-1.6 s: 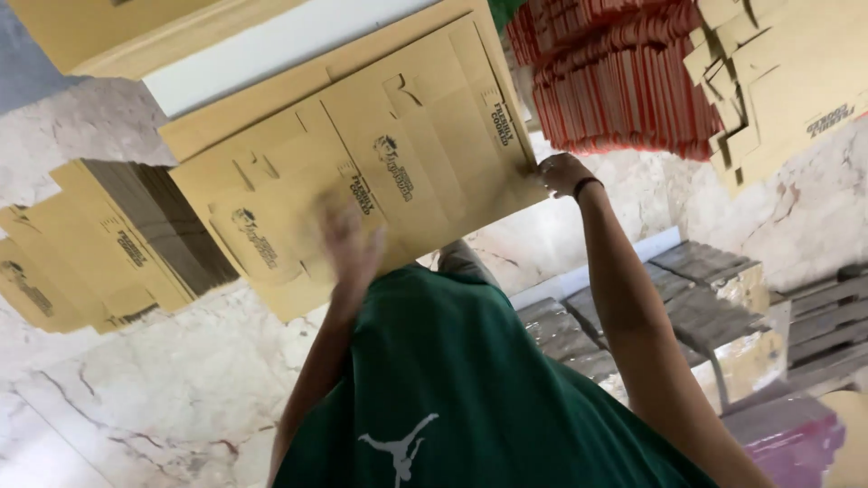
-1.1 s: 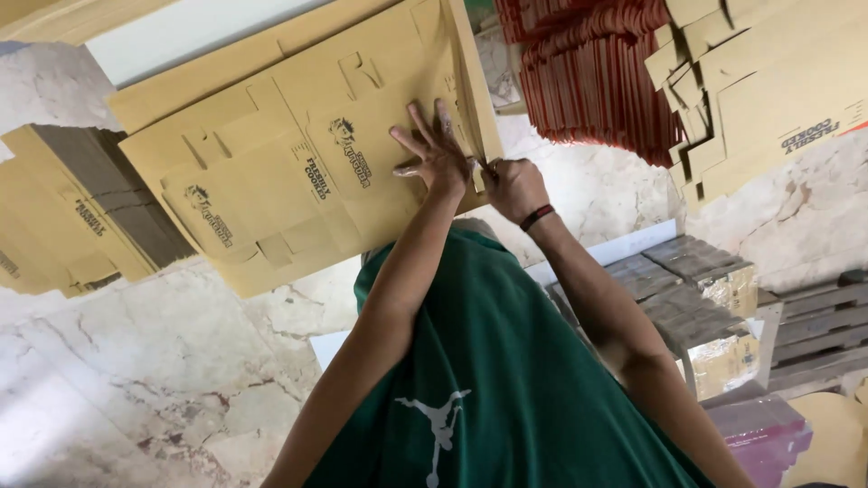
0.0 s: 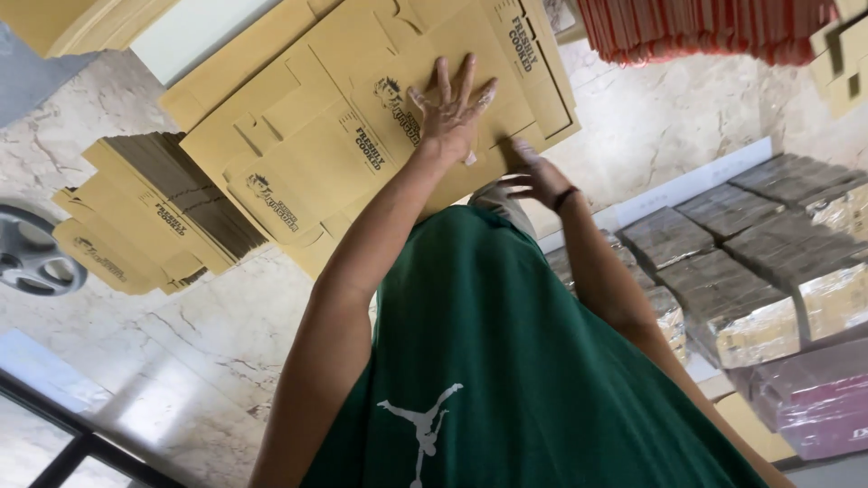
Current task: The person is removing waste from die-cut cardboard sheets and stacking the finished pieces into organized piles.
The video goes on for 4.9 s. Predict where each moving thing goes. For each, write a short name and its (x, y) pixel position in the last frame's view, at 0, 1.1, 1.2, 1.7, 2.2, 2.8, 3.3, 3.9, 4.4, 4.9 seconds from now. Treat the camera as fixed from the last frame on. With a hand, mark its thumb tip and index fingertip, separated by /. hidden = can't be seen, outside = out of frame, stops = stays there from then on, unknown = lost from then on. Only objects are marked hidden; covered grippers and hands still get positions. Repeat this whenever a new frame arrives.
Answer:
large die-cut cardboard sheet frame: (380, 122) (392, 123) (394, 122) (398, 127) (384, 106) (374, 115) (367, 122) (356, 136) (358, 147) (355, 144)
printed cardboard box blank: (454, 75) (454, 75) (454, 75) (454, 75) (454, 75) (454, 75) (454, 75) (508, 61) (501, 55) (518, 58)
left hand: (468, 156)/(496, 78) (430, 139)/(488, 127) (429, 132)/(479, 128) (415, 132)/(487, 126) (428, 155)/(447, 107) (553, 158)/(537, 100) (530, 39)/(524, 37) (501, 42)/(506, 37) (483, 48)/(490, 46) (480, 52)/(493, 54)
right hand: (517, 148)/(507, 161) (473, 158)/(477, 177) (469, 156)/(480, 182) (485, 174)/(488, 167) (572, 122)/(575, 139) (568, 118)/(570, 108) (611, 83)/(609, 83) (531, 101)/(550, 115) (543, 99)/(564, 109) (569, 92)/(597, 102)

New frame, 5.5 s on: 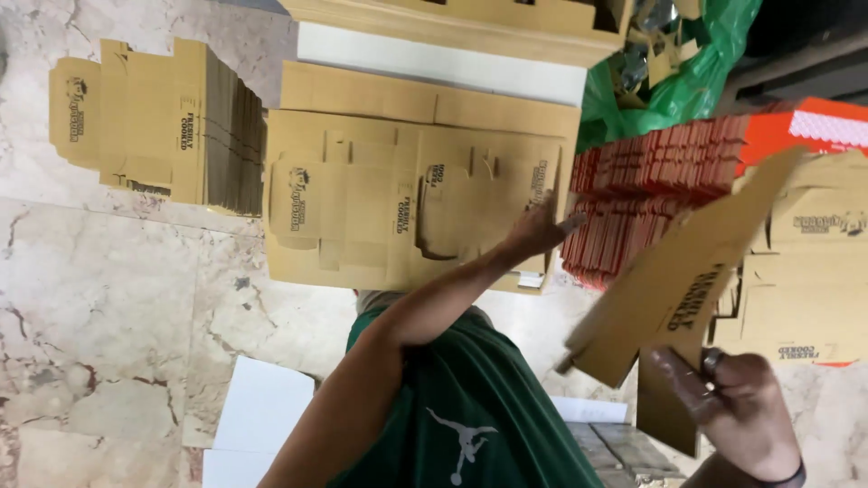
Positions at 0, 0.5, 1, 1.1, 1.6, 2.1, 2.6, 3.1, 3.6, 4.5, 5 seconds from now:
large die-cut cardboard sheet frame: (414, 201) (479, 203) stops
printed cardboard box blank: (678, 298) (276, 143) (86, 133) (97, 156) (137, 105) (141, 105) (140, 105) (118, 101) (98, 100) (97, 86) (123, 95)
left hand: (581, 215)/(548, 190) (207, 170)/(205, 148) outside outside (51, 105)/(16, 67) (59, 113)/(48, 80) (88, 150)/(98, 173) (58, 135)/(54, 149) (62, 129)/(26, 128) (60, 111)/(62, 106) (79, 102)/(57, 82)
right hand: (656, 368)/(653, 357) (276, 210)/(301, 207) (159, 159)/(165, 138) (174, 167)/(191, 166) (201, 141)/(229, 140) (181, 136)/(214, 128) (91, 26)/(116, 10) (62, 39)/(82, 22) (59, 30)/outside (179, 118)/(214, 116) (235, 130)/(250, 124)

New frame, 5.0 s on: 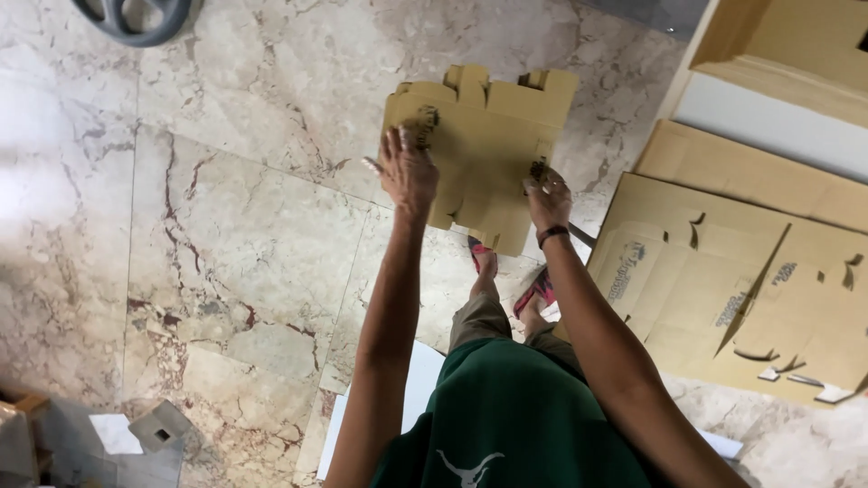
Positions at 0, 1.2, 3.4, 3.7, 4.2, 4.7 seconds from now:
large die-cut cardboard sheet frame: (750, 291) (750, 291) (750, 291) (750, 291) (740, 304) (783, 324)
left hand: (421, 151)/(400, 125) (392, 152)/(384, 120) (495, 253)/(485, 231) (505, 297)/(481, 273) (735, 365)/(735, 323) (728, 361)/(749, 312)
right hand: (531, 179)/(543, 172) (521, 171)/(551, 155) (526, 72)/(543, 68) (662, 223)/(680, 204) (736, 381)/(712, 366) (798, 415)/(793, 404)

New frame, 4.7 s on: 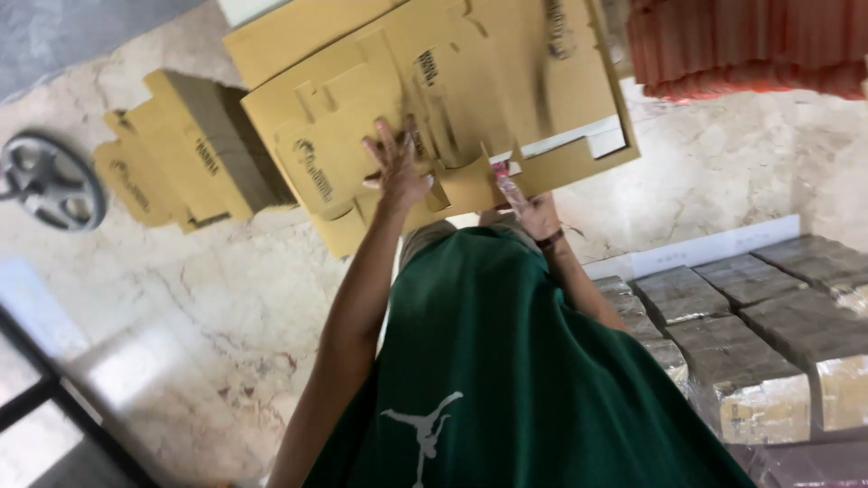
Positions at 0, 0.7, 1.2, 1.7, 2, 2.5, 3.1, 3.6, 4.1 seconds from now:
large die-cut cardboard sheet frame: (441, 108) (434, 125) (428, 131) (428, 126) (428, 137) (419, 142) (418, 141) (427, 119) (429, 113)
left hand: (438, 173)/(409, 120) (439, 191)/(402, 120) (400, 181)/(400, 116) (382, 180)/(418, 134) (366, 176)/(414, 149) (344, 190)/(394, 165) (346, 201)/(392, 173) (314, 186)/(283, 157) (314, 202)/(314, 211)
right hand: (494, 181)/(499, 172) (433, 202)/(434, 213) (427, 197)/(427, 209) (414, 194)/(411, 195) (419, 198)/(416, 204) (366, 215)/(368, 233) (358, 217)/(366, 206) (400, 223)/(408, 227) (596, 99)/(620, 94)

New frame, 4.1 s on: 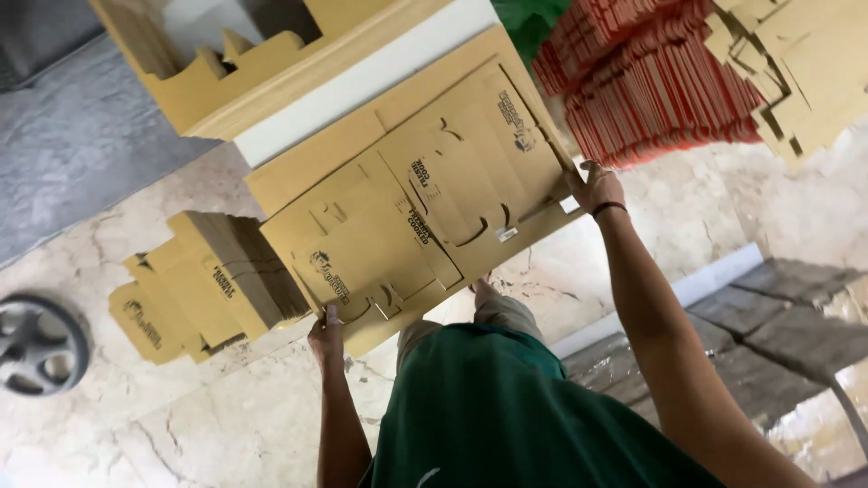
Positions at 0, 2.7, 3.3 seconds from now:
large die-cut cardboard sheet frame: (427, 210) (460, 133) (386, 93)
left hand: (332, 305)/(330, 315) (203, 198)/(202, 211) (90, 143)/(91, 131)
right hand: (565, 177)/(582, 171) outside outside

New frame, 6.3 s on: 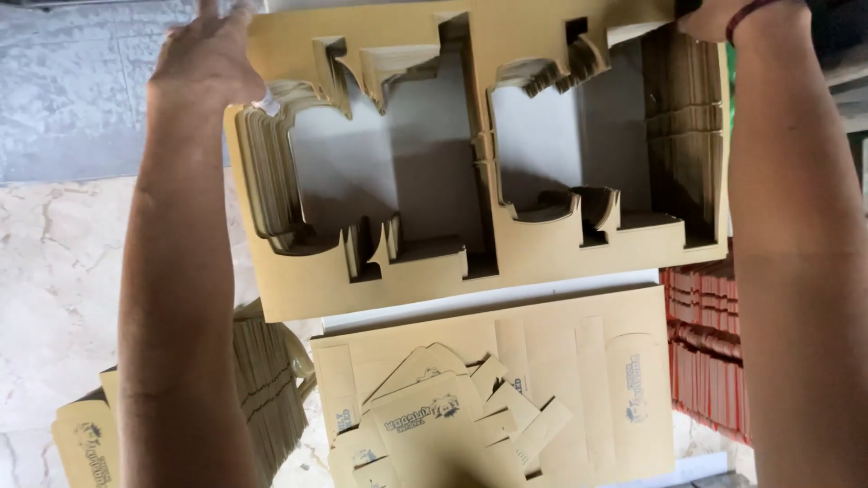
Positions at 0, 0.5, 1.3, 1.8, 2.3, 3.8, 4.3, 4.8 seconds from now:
large die-cut cardboard sheet frame: (484, 149) (489, 163) (481, 167) (487, 171) (475, 165) (504, 187) (484, 192) (482, 172)
left hand: (261, 105)/(244, 7) (276, 146)/(191, 87) (250, 207)/(248, 200) (222, 197)/(225, 196) (126, 104)/(131, 108) (147, 176)/(141, 176) (308, 293)/(224, 223) (305, 342)/(339, 267)

